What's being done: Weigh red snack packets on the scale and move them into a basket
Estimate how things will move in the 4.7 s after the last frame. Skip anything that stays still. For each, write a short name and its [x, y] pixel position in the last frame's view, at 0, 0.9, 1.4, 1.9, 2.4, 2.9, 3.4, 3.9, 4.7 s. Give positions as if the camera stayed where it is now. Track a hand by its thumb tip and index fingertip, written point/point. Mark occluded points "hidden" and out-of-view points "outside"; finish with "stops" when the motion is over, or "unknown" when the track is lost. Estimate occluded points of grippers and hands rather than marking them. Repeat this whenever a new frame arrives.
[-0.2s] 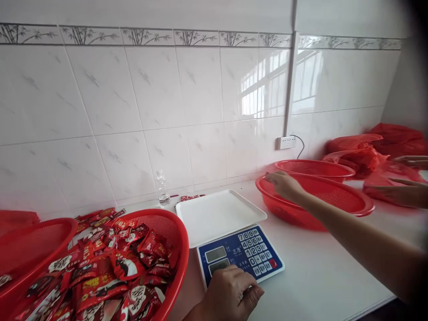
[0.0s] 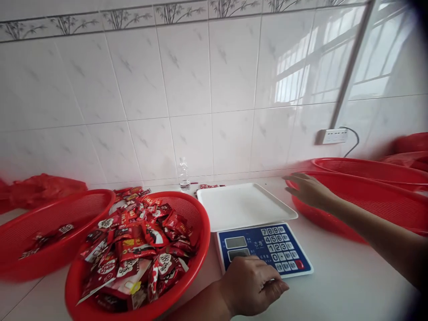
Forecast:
red snack packets with white labels: hidden [171, 220] [213, 189] [227, 202] stops
small orange-red snack packet: hidden hidden hidden hidden [170, 235] [187, 197] [221, 214] stops
plain red snack packet: hidden hidden hidden hidden hidden hidden [234, 203] [238, 211] [240, 212]
left hand: [287, 288]/[279, 288] [281, 285]/[284, 284] [283, 288]/[278, 284] [283, 287]/[281, 286] [284, 289]/[292, 276] [284, 290]/[278, 285] [281, 285]/[276, 285] [279, 281]/[274, 286] [284, 274]/[284, 276]
right hand: [281, 186]/[277, 181] [172, 232]/[174, 224] [209, 192]/[217, 198] [190, 246]/[181, 235] [188, 253]/[174, 235] [187, 206]/[184, 201] [222, 192]/[223, 190] [234, 202]/[232, 194] [248, 212]/[242, 210]

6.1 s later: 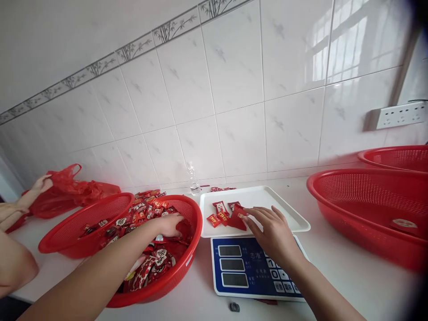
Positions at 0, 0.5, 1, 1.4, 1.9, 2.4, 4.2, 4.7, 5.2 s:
small orange-red snack packet: hidden hidden hidden hidden hidden hidden hidden [178, 213] [202, 217]
left hand: [181, 238]/[186, 223] [185, 234]/[171, 236] [183, 231]/[184, 223] [184, 201]/[182, 200] [228, 205]/[224, 194] [220, 203]/[221, 200] [186, 230]/[188, 224] [177, 218]/[181, 210] [198, 225]/[205, 212]
right hand: [246, 217]/[242, 212] [245, 218]/[242, 212] [244, 218]/[241, 213] [245, 217]/[240, 213] [246, 219]/[239, 213] [245, 220]/[238, 215] [247, 217]/[241, 214] [247, 218]/[241, 214] [240, 229]/[234, 213]

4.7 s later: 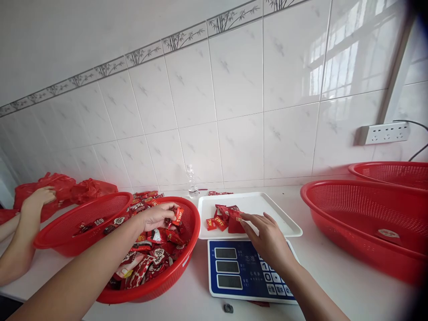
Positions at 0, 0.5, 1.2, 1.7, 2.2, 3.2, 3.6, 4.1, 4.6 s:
red snack packets with white labels: [227, 210] [227, 210] [236, 212] [236, 212] [237, 211] [232, 212] [234, 212] [228, 211] [230, 211]
small orange-red snack packet: [178, 214] [201, 218] [240, 224] [242, 224] [239, 227] [239, 223] [248, 217] [243, 218] hidden
left hand: [176, 219]/[180, 211] [197, 226]/[204, 213] [240, 221]/[232, 216] [245, 230]/[237, 224] [242, 232]/[232, 223] [223, 220]/[229, 213] [227, 215]/[230, 206] [219, 207]/[213, 204] [227, 213]/[222, 214]
right hand: [243, 221]/[238, 217] [237, 231]/[232, 216] [242, 225]/[238, 218] [240, 223]/[238, 227] [235, 234]/[236, 228] [237, 228]/[235, 222] [247, 217]/[247, 214] [243, 223]/[239, 209] [244, 224]/[234, 221]

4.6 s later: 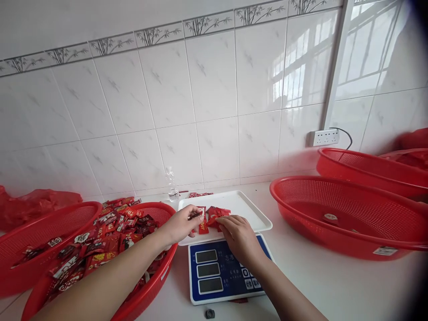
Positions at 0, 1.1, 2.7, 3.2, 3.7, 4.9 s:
red snack packets with white labels: [209, 214] [216, 217] [221, 215] [213, 214] stops
dark red snack packet: hidden [224, 222] [235, 205] [241, 203] [235, 208] [188, 216]
left hand: [207, 216]/[202, 217] [219, 228]/[218, 212] [229, 222]/[220, 207] unknown
right hand: [223, 225]/[214, 223] [229, 216]/[223, 214] [242, 204]/[236, 203] [249, 201]/[240, 201] [242, 205]/[235, 209] [211, 231]/[213, 236]

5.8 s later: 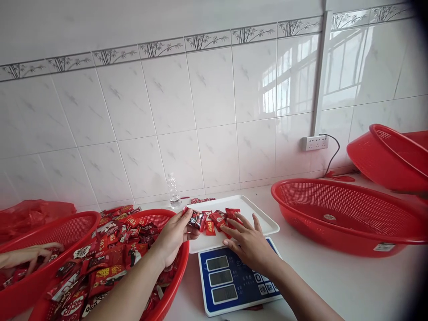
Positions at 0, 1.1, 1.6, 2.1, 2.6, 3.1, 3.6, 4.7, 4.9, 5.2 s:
dark red snack packet: [195, 219] [205, 230] [204, 233] [206, 235] [206, 238] [204, 232] [206, 237] stops
red snack packet with pale lettering: hidden [221, 234] [223, 242] [224, 244] [223, 245] [224, 238] [226, 244] [227, 242] stops
left hand: [195, 209]/[196, 217] [219, 228]/[221, 226] [223, 237]/[221, 230] [225, 239]/[224, 239] [225, 241]/[222, 244] [222, 233]/[219, 241] [225, 237]/[221, 244] [223, 238]/[223, 236] stops
right hand: [224, 240]/[219, 228] [230, 232]/[227, 231] [220, 251]/[217, 233] [223, 249]/[220, 241] [219, 251]/[216, 242] [223, 246]/[219, 233] [221, 248]/[217, 238] [223, 246]/[221, 241] [224, 245]/[222, 242] [222, 246]/[220, 238]

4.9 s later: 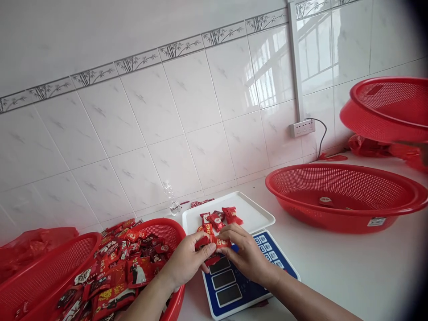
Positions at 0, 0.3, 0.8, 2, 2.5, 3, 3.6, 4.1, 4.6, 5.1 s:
red snack packets with white labels: [215, 219] [215, 219] [215, 219] [215, 219] [215, 219] [209, 221] [212, 218] [250, 183] [316, 206] [316, 206]
dark red snack packet: [202, 242] [202, 241] [198, 238] [189, 233] [192, 235] [179, 229] [178, 229] [179, 228] [178, 228] [175, 227]
red snack packet with pale lettering: [221, 243] [221, 242] [216, 240] [200, 226] [206, 229] [189, 218] [189, 219] [189, 219] [190, 219] [187, 217]
left hand: [217, 242]/[220, 241] [217, 242]/[219, 239] [213, 237]/[212, 239] [198, 225]/[196, 226] [203, 228]/[202, 230] [187, 219]/[186, 219] [185, 221]/[185, 218] [186, 221]/[183, 216] [186, 220]/[185, 217] [184, 218]/[183, 219]
right hand: [219, 247]/[217, 244] [218, 248]/[215, 241] [218, 246]/[213, 235] [225, 230]/[221, 221] [226, 230]/[221, 224] [213, 229]/[212, 213] [210, 214]/[212, 213] [250, 175]/[253, 176] [247, 190]/[248, 180] [194, 231]/[197, 223]

